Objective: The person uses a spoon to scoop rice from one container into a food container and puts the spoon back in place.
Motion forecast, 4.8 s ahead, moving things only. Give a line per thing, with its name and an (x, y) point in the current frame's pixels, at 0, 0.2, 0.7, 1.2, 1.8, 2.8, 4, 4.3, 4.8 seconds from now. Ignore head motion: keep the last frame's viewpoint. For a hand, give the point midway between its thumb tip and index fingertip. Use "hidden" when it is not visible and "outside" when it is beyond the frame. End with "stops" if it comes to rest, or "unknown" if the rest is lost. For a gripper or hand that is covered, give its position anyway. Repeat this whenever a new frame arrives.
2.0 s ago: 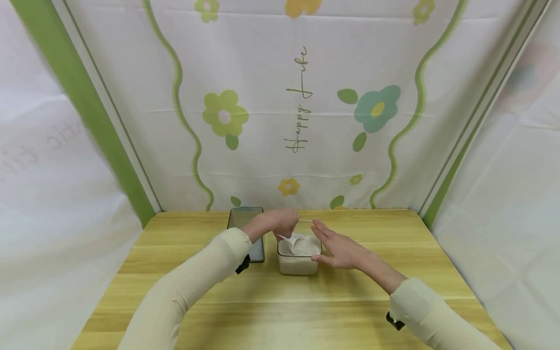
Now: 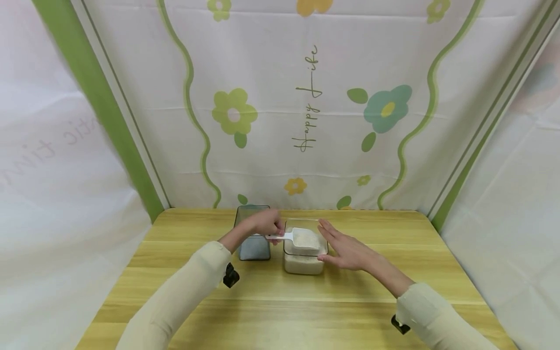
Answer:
white plastic scoop spoon: (297, 237) (295, 236) (291, 235) (283, 232) (264, 225) (237, 221) (243, 222) (244, 220) (248, 220)
left hand: (281, 239) (280, 240) (274, 242) (267, 240) (247, 235) (224, 231) (232, 237) (232, 238) (230, 234)

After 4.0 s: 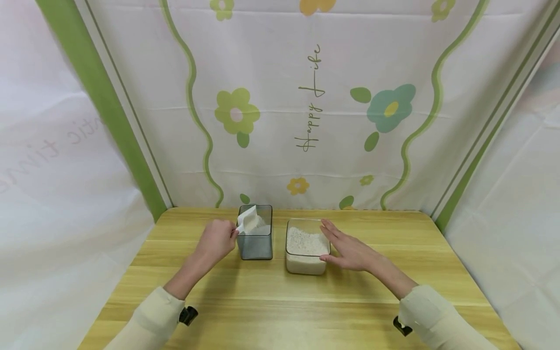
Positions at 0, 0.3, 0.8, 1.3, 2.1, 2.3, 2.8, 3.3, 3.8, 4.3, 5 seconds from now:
white plastic scoop spoon: (245, 222) (247, 220) (251, 220) (252, 215) (246, 223) (246, 224) (264, 222) (289, 225) (304, 227) (312, 238) (310, 241)
left hand: (234, 237) (234, 238) (232, 234) (235, 232) (227, 237) (227, 237) (250, 234) (273, 232) (290, 237) (305, 236) (303, 237)

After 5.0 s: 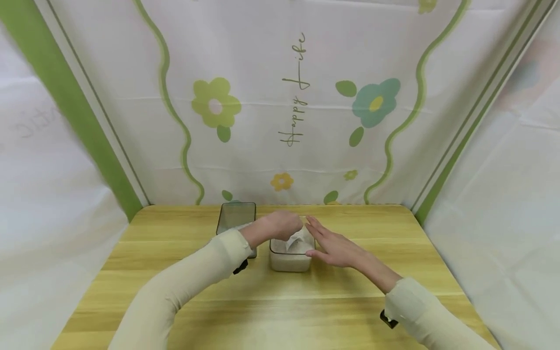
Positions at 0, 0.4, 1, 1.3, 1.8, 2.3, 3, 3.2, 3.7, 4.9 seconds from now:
white plastic scoop spoon: (295, 239) (288, 246) (286, 246) (286, 246) (288, 246) (286, 243) (283, 236) (281, 234) (269, 228) (221, 221)
left hand: (288, 236) (279, 243) (277, 249) (274, 250) (274, 252) (274, 254) (270, 248) (268, 247) (255, 242) (211, 236)

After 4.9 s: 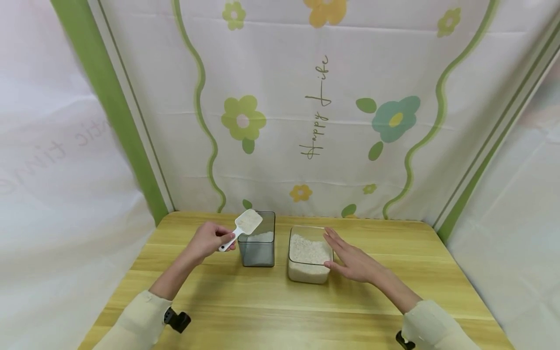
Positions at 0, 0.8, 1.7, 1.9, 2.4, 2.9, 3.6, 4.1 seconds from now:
white plastic scoop spoon: (243, 227) (245, 226) (247, 222) (249, 220) (251, 221) (248, 223) (263, 225) (297, 228)
left hand: (234, 240) (236, 241) (235, 243) (233, 241) (233, 238) (233, 240) (250, 242) (282, 241)

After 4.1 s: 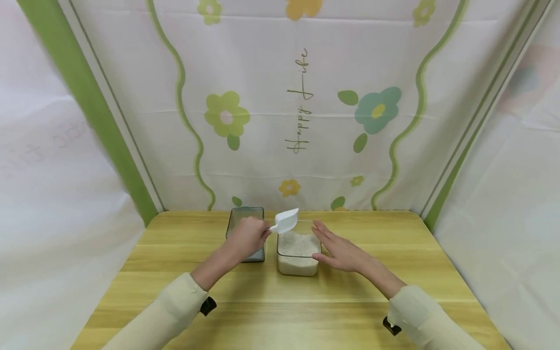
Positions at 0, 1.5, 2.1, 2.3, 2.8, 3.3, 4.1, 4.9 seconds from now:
white plastic scoop spoon: (283, 223) (296, 241) (296, 242) (296, 243) (293, 242) (290, 245) (290, 246) (294, 248)
left hand: (269, 236) (296, 235) (295, 240) (293, 239) (287, 237) (284, 245) (281, 242) (280, 254)

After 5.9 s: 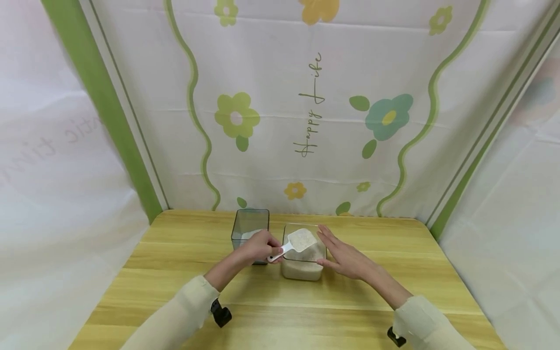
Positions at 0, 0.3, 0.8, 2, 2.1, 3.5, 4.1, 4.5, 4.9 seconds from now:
white plastic scoop spoon: (295, 243) (292, 241) (285, 236) (236, 227) (235, 226) (240, 224) stops
left hand: (283, 257) (281, 254) (273, 252) (225, 244) (224, 244) (228, 246) (227, 244) stops

